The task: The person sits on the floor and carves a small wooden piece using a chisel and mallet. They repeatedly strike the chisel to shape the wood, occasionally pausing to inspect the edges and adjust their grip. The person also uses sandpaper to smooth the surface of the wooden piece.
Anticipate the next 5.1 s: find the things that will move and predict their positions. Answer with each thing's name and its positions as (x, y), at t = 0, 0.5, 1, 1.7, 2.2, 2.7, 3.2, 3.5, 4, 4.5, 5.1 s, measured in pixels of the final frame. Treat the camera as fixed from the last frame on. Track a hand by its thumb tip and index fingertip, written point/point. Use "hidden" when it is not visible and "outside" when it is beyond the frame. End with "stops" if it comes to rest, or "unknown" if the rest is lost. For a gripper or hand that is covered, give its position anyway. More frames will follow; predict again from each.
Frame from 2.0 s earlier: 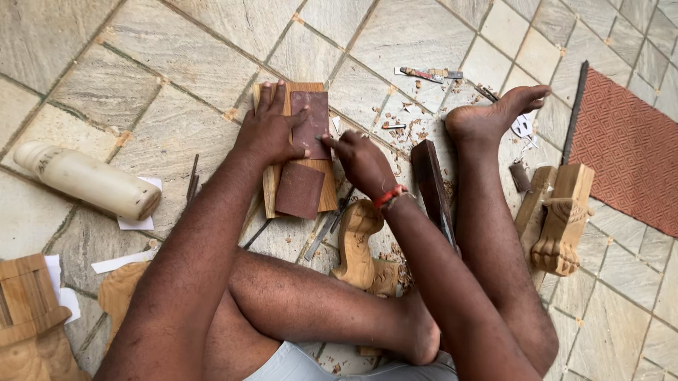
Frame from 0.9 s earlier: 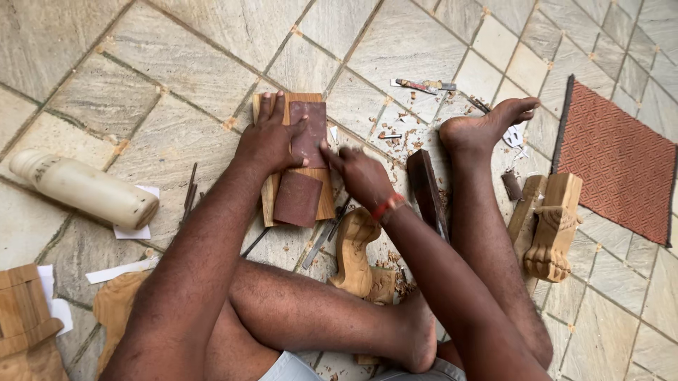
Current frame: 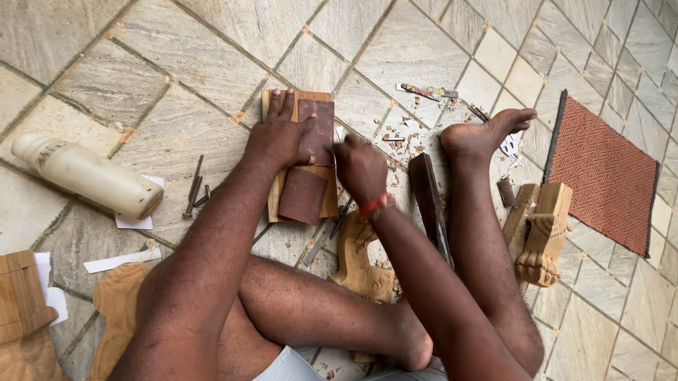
flat steel chisel: (339, 143) (341, 133) (343, 122) (349, 121) (339, 164) (345, 121) (357, 163) (344, 133) (360, 111) (342, 147) (379, 120)
right hand: (330, 144)/(332, 147) (336, 131)/(348, 137) (333, 122)/(340, 131) (349, 127)/(336, 117) (349, 172)/(324, 151) (339, 125)/(333, 122) (329, 158)/(331, 155) (334, 132)/(335, 138) (345, 96)/(340, 89) (347, 155)/(323, 139) (380, 132)/(380, 115)

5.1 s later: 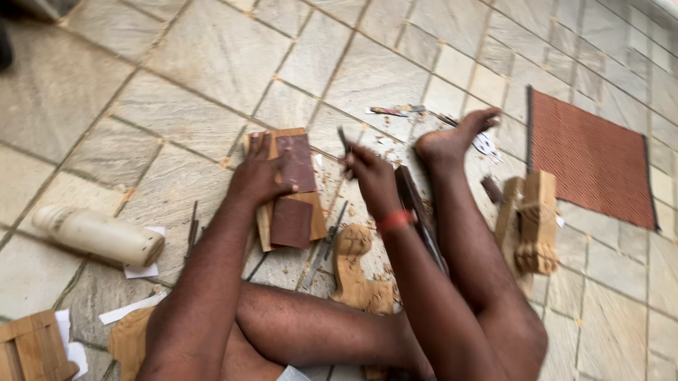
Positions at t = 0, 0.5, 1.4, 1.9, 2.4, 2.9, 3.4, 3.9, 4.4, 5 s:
flat steel chisel: (345, 149) (416, 312) (420, 370) (415, 363) (423, 365) (420, 360) (418, 359) stops
left hand: (295, 194)/(289, 154) (366, 267)/(368, 259) (407, 365)/(407, 327) (400, 359)/(401, 326) (409, 368)/(407, 332) (410, 370)/(396, 319) (411, 365)/(391, 301) (411, 365)/(386, 298) stops
right hand: (348, 160)/(346, 144) (420, 320)/(406, 308) (431, 380)/(414, 368) (425, 374)/(407, 360) (433, 376)/(411, 360) (433, 373)/(409, 357) (430, 370)/(408, 354) stops

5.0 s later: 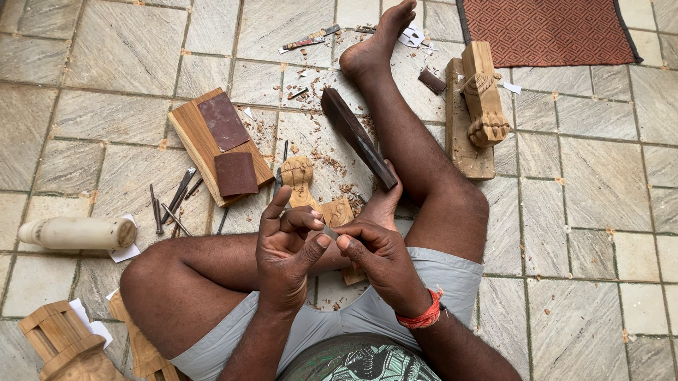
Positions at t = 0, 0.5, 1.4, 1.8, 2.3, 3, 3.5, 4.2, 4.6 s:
flat steel chisel: (333, 234) (333, 233) (278, 153) (292, 141) (299, 146) (305, 149) (292, 142) (249, 145) (257, 204)
dark wooden mallet: (359, 138) (359, 138) (345, 139) (354, 137) (363, 94) (355, 104) (357, 102) (363, 141) (341, 135)
left hand: (327, 242)/(290, 190) (327, 243)/(291, 190) (293, 178)/(291, 179) (302, 162)/(300, 155) (303, 168)/(302, 161) (306, 172)/(304, 166) (300, 160)/(295, 158) (251, 172)/(251, 172) (259, 218)/(264, 214)
right hand: (343, 240)/(332, 237) (348, 238)/(336, 233) (370, 180)/(380, 154) (379, 178)/(380, 142) (361, 120)/(363, 79) (359, 133)/(355, 90) (346, 131)/(356, 81) (359, 171)/(365, 155) (278, 207)/(259, 190)

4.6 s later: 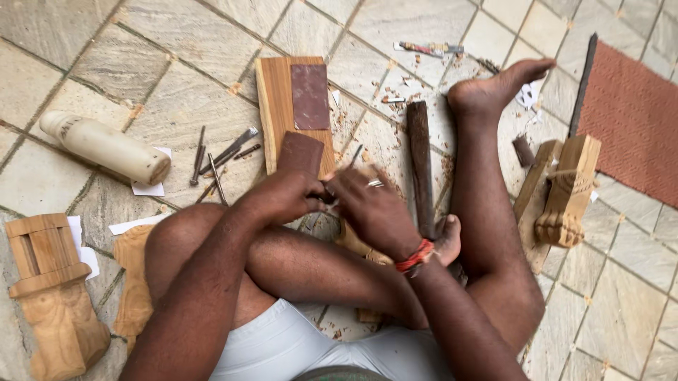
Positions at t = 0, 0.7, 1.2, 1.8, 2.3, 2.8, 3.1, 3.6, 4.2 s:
flat steel chisel: (326, 193) (313, 113) (314, 111) (319, 90) (375, 160) (397, 256) (414, 274) (413, 281) (413, 287)
left hand: (321, 207)/(324, 202) (314, 144)/(297, 118) (307, 144)/(295, 134) (314, 146)/(299, 130) (337, 132)/(333, 119) (407, 254)/(408, 230) (425, 288)/(429, 260) (419, 289)/(412, 227) (415, 302)/(413, 253)
right hand: (348, 208)/(343, 185) (312, 119)/(322, 121) (313, 106)/(320, 109) (316, 90)/(328, 97) (384, 152)/(374, 147) (406, 244)/(391, 240) (418, 269)/(403, 261) (421, 280)/(405, 273) (421, 284)/(405, 274)

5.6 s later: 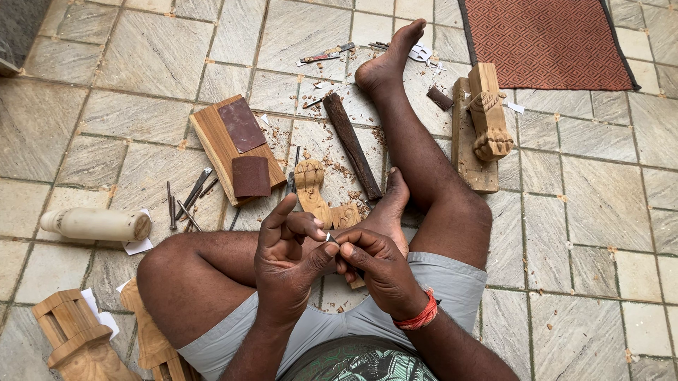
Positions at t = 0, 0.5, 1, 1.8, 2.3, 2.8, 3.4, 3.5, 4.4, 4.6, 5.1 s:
flat steel chisel: (336, 246) (359, 220) (303, 211) hidden hidden (267, 161) (264, 188) (265, 183) (272, 154) (266, 185) (269, 185)
curled maroon sandpaper piece: (250, 177) (250, 177) (251, 182) (240, 185) (240, 187) (241, 185) (242, 183) (246, 183) (245, 180) (241, 183) (248, 185)
left hand: (333, 250)/(296, 198) (292, 225)/(282, 201) (253, 211)/(244, 174) (241, 184)/(242, 180) (235, 191)/(236, 169) (236, 201)/(240, 169) (243, 202)/(239, 169) (245, 200)/(241, 170) (245, 198)/(241, 167) (245, 199)/(238, 165) (247, 201)/(242, 169)
right hand: (348, 246)/(333, 246) (362, 233)/(355, 214) (309, 215)/(305, 208) (255, 183)/(258, 182) (254, 179)/(257, 179) (248, 175)/(257, 176) (257, 188)/(264, 187) (257, 181)/(266, 181) (256, 172)/(266, 172) (257, 184)/(266, 183) (261, 181)/(270, 182)

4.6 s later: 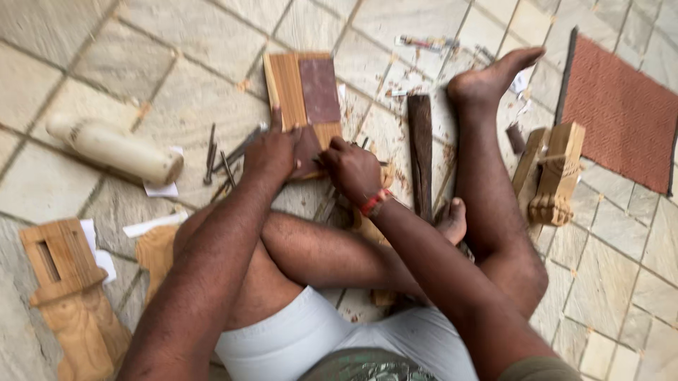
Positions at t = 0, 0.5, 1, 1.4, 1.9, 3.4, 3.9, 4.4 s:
flat steel chisel: (324, 161) (329, 164) (345, 134) (405, 193) (440, 283) (439, 298) (387, 219) (323, 166)
curled maroon sandpaper piece: (303, 150) (308, 155) (311, 156) (310, 156) (333, 173) (333, 173) (312, 154) (308, 146)
left hand: (295, 167)/(302, 125) (296, 169)/(302, 131) (299, 172)/(305, 136) (304, 168)/(307, 129) (446, 282)/(448, 258) (448, 301)/(434, 249) (311, 171)/(305, 141) (312, 164)/(299, 124)
right hand: (317, 156)/(324, 158) (323, 156)/(331, 160) (322, 141)/(327, 145) (423, 169)/(405, 174) (455, 266)/(440, 266) (444, 287)/(428, 284) (391, 224)/(389, 216) (326, 159)/(326, 158)

